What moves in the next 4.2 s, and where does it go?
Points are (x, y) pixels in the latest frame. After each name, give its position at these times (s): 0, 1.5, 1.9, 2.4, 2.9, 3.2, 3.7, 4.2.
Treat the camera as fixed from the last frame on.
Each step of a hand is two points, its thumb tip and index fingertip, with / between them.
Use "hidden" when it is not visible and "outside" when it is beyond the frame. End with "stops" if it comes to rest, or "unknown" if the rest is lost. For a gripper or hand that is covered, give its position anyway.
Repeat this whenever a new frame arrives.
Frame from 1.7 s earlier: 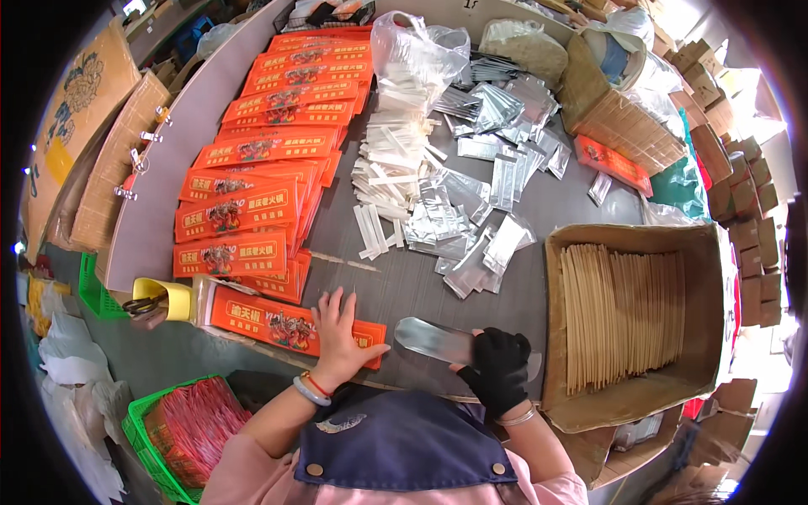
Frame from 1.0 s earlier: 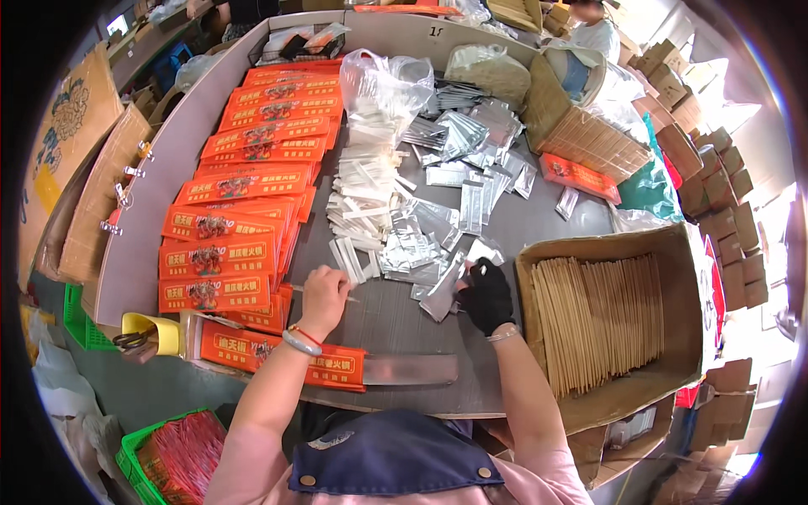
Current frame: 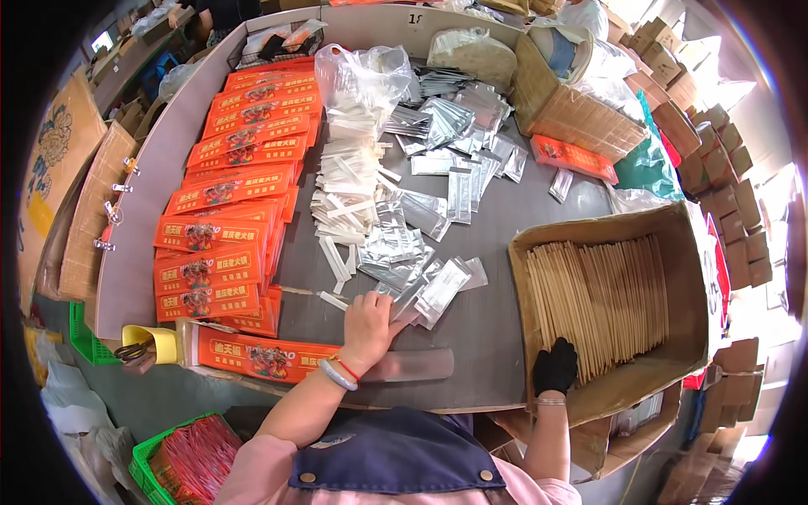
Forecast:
long metal scoop: (394, 366) (408, 359) (424, 364) (368, 371) (376, 362) stops
orange printed sleeve: (278, 360) (271, 341) (209, 255) stops
pair of wooden chopsticks: hidden hidden hidden hidden hidden (518, 301) (398, 349) (404, 352)
silver foil packet: hidden (404, 306) (404, 306) (404, 306) (410, 303) (401, 324) (388, 350) (392, 349)
white wrapped toothpick: hidden (343, 306) (343, 306) (343, 306) (370, 317) (388, 323) hidden hidden
left hand: (398, 320)/(388, 310) (350, 362)/(362, 351) (365, 370)/(327, 322) (351, 334)/(338, 303) (388, 307)/(381, 304) (384, 337)/(377, 330) (359, 375)/(348, 335) (371, 377)/(368, 335)
right hand: (543, 352)/(552, 350) (424, 378)/(437, 342) (436, 382)/(451, 348) (417, 368)/(426, 339) (546, 355)/(555, 351) (546, 350)/(552, 343) (457, 369)/(448, 354) (449, 356)/(448, 346)

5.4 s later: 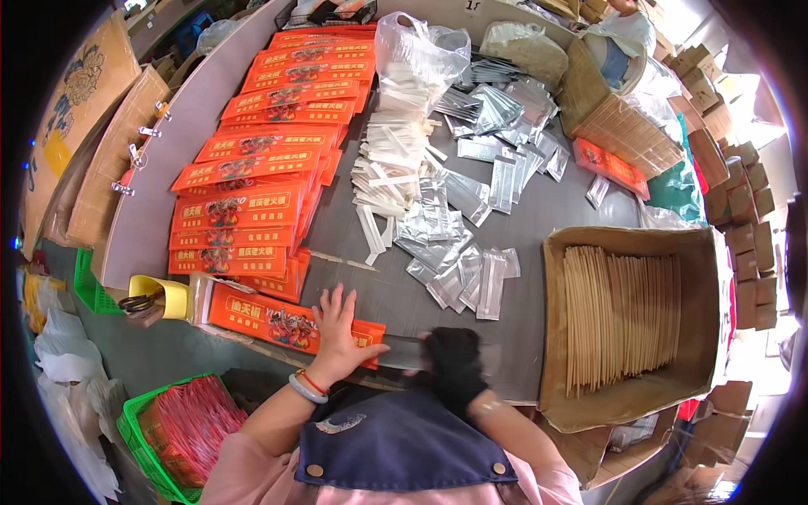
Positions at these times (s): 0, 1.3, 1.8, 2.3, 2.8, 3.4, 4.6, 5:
long metal scoop: (423, 355) (422, 349) (422, 349) (422, 349) (422, 349) (485, 328) (412, 346) (412, 346)
orange printed sleeve: (297, 328) (294, 326) (294, 326) (300, 326) (308, 332) (246, 204) (242, 189) (242, 189)
pair of wooden chopsticks: hidden (598, 298) (616, 322) (452, 318) (426, 342) hidden hidden hidden
silver foil packet: (490, 285) (492, 292) (467, 290) (425, 348) hidden hidden hidden hidden
left hand: (383, 347)/(353, 294) (485, 302)/(480, 298) (450, 299)/(442, 289) (400, 353)/(398, 338) (393, 365)/(402, 323) (322, 249)/(327, 235) (402, 285)/(396, 279) (453, 291)/(449, 283)
right hand: (416, 374)/(428, 338) (584, 350)/(582, 352) (573, 340)/(572, 334) (501, 352)/(500, 338) (473, 350)/(478, 345) (468, 355)/(491, 323) (568, 351)/(578, 350) (573, 349)/(579, 347)

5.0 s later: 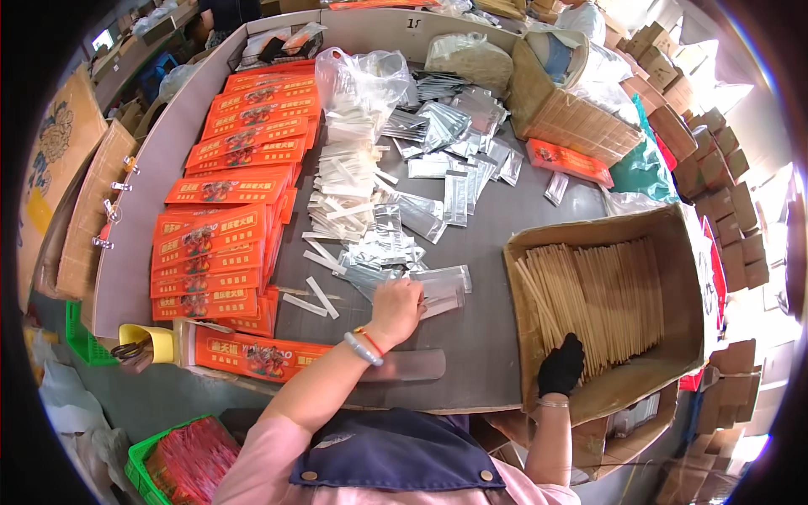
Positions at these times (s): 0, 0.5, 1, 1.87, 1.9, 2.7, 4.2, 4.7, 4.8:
long metal scoop: (391, 366) (391, 366) (405, 359) (390, 369) (386, 366) (392, 361) (409, 361) (434, 362) (433, 366)
orange printed sleeve: (274, 360) (276, 357) (293, 361) (206, 242) stops
orange printed sleeve: hidden hidden hidden (277, 359) (275, 356) (276, 357) (282, 363) (205, 237) (205, 237)
pair of wooden chopsticks: (543, 303) (412, 372) hidden hidden hidden hidden hidden hidden hidden
silver foil packet: (436, 300) (394, 362) hidden hidden hidden hidden hidden hidden hidden
white wrapped toothpick: (322, 297) (322, 297) (322, 297) (322, 297) (322, 297) (432, 282) hidden hidden hidden
left hand: (421, 308)/(415, 301) (361, 386)/(360, 350) (378, 374)/(390, 347) (358, 364)/(322, 317) (353, 361)/(320, 316) (422, 288)/(424, 274) (367, 372)/(377, 357) (363, 368)/(323, 318) (363, 367)/(323, 315)
right hand: (552, 347)/(558, 343) (460, 373)/(455, 362) (388, 379)/(395, 349) (389, 390)/(396, 354) (382, 388)/(387, 351) (542, 352)/(549, 350) (414, 377)/(421, 340) (430, 382)/(442, 346) (425, 386)/(435, 350)

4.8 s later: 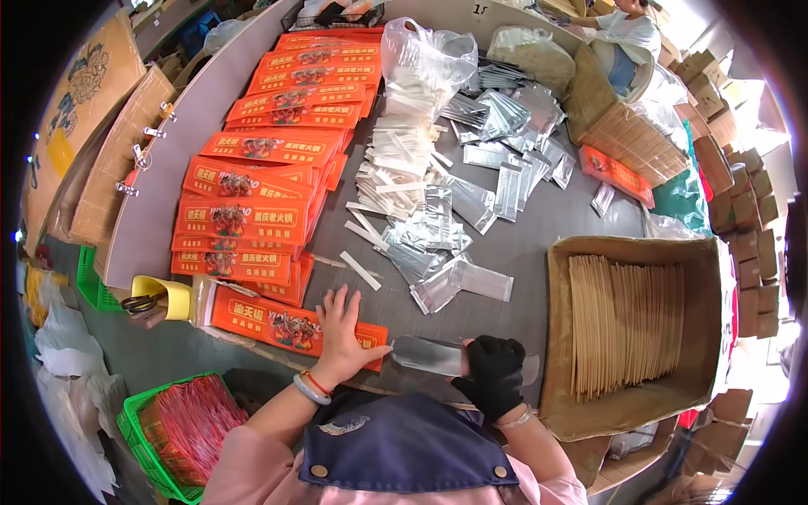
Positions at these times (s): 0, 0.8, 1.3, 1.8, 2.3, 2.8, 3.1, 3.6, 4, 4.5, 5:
long metal scoop: (461, 360) (464, 367) (457, 370) (419, 355) (419, 355) (419, 355) (419, 355) (464, 336) (464, 355) (404, 351) (410, 350)
orange printed sleeve: (299, 328) (233, 262) stops
orange printed sleeve: hidden (300, 332) (301, 332) (299, 332) (299, 332) (304, 330) (313, 337) (288, 277) (242, 184) stops
pair of wooden chopsticks: hidden hidden hidden hidden (570, 313) (447, 363) (430, 344) hidden hidden hidden hidden
silver foil packet: (485, 282) (485, 282) (485, 282) (485, 282) (484, 288) (429, 354) hidden hidden hidden hidden hidden
white wrapped toothpick: (360, 270) (360, 270) (360, 270) (367, 273) (472, 282) (423, 352) hidden hidden hidden hidden hidden
left hand: (388, 350)/(355, 292) (389, 354)/(367, 305) (390, 356)/(369, 322) (359, 275)/(358, 267) (463, 287)/(467, 272) (395, 369)/(397, 329) (400, 369)/(412, 328) (380, 319)/(380, 315) (385, 350)/(355, 297) (379, 308)/(364, 266) (415, 278)/(408, 275)
right hand: (449, 379)/(466, 343) (459, 388)/(473, 354) (446, 387)/(459, 353) (558, 350)/(573, 345) (567, 359)/(574, 355) (504, 372)/(498, 360) (471, 359)/(472, 345) (464, 362)/(488, 331) (465, 379)/(488, 345) (434, 365)/(452, 328) (568, 359)/(578, 355)

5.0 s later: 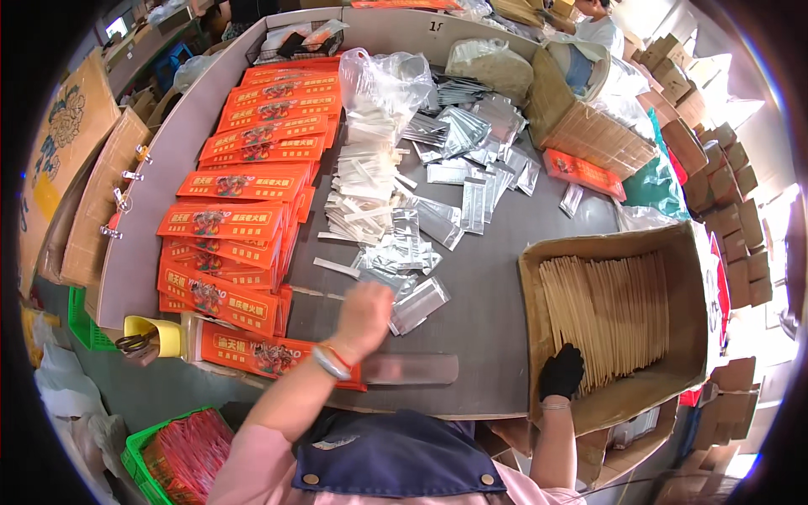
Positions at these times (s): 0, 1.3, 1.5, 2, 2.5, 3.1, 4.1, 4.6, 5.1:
long metal scoop: (391, 369) (405, 370) (453, 350) (433, 374) (389, 373) (389, 373) (389, 373) (456, 349) (441, 373)
orange printed sleeve: (280, 357) (300, 365) (253, 294) (215, 229) stops
orange printed sleeve: hidden hidden (287, 358) (284, 359) (279, 359) (279, 359) (299, 361) (252, 279) (209, 291)
pair of wooden chopsticks: hidden hidden hidden hidden hidden (547, 317) (416, 367) hidden hidden
white wrapped toothpick: (336, 268) (336, 268) (336, 268) (336, 268) (337, 268) (386, 306) hidden hidden hidden
left hand: (389, 300)/(382, 297) (379, 382)/(397, 358) (339, 327)/(347, 319) (370, 370)/(333, 321) (340, 277)/(334, 258) (385, 316)/(380, 302) (387, 387)/(394, 346) (323, 313)/(326, 306) (374, 371)/(337, 322)
right hand: (553, 359)/(563, 355) (402, 385)/(415, 349) (444, 374)/(463, 343) (432, 395)/(445, 358) (507, 347)/(523, 332) (554, 367)/(559, 360) (453, 373)/(454, 360) (449, 376)/(471, 346) (442, 392)/(457, 358)

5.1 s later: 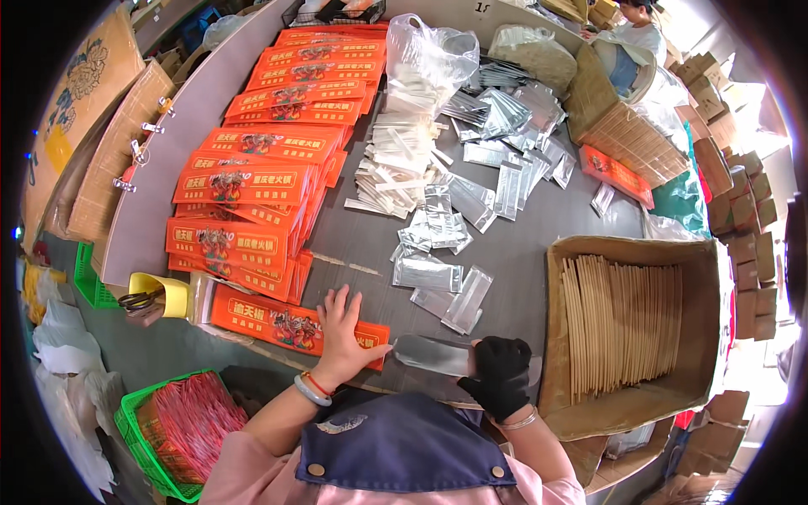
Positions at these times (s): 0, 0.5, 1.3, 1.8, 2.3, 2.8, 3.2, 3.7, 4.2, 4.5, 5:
long metal scoop: (462, 360) (421, 354) (421, 354) (421, 354) (421, 354) (429, 361) (471, 348) (408, 351) stops
orange printed sleeve: (298, 327) (297, 328) (297, 328) (297, 328) (309, 332) (307, 342) (241, 182) stops
pair of wooden chopsticks: hidden hidden hidden (559, 305) (446, 354) hidden hidden hidden hidden hidden hidden
silver foil packet: (428, 275) (428, 275) (443, 287) (434, 340) hidden hidden hidden hidden hidden hidden hidden
left hand: (389, 350)/(358, 295) (391, 231)/(395, 198) (419, 300)/(418, 285) (417, 351)/(417, 333) (398, 374)/(409, 333) (393, 366)/(406, 356) (371, 330)/(351, 279) (382, 343)/(355, 291) (372, 253)/(373, 250) (419, 279)/(408, 276) (468, 308)/(464, 293)
right hand: (457, 379)/(477, 345) (474, 342)/(496, 311) (565, 364)/(574, 361) (571, 360)/(577, 353) (461, 362)/(461, 350) (433, 373)/(449, 343) (463, 372)/(487, 342) (402, 373)/(415, 337) (568, 356)/(585, 354) (569, 359)/(578, 357) (585, 357)/(587, 353)

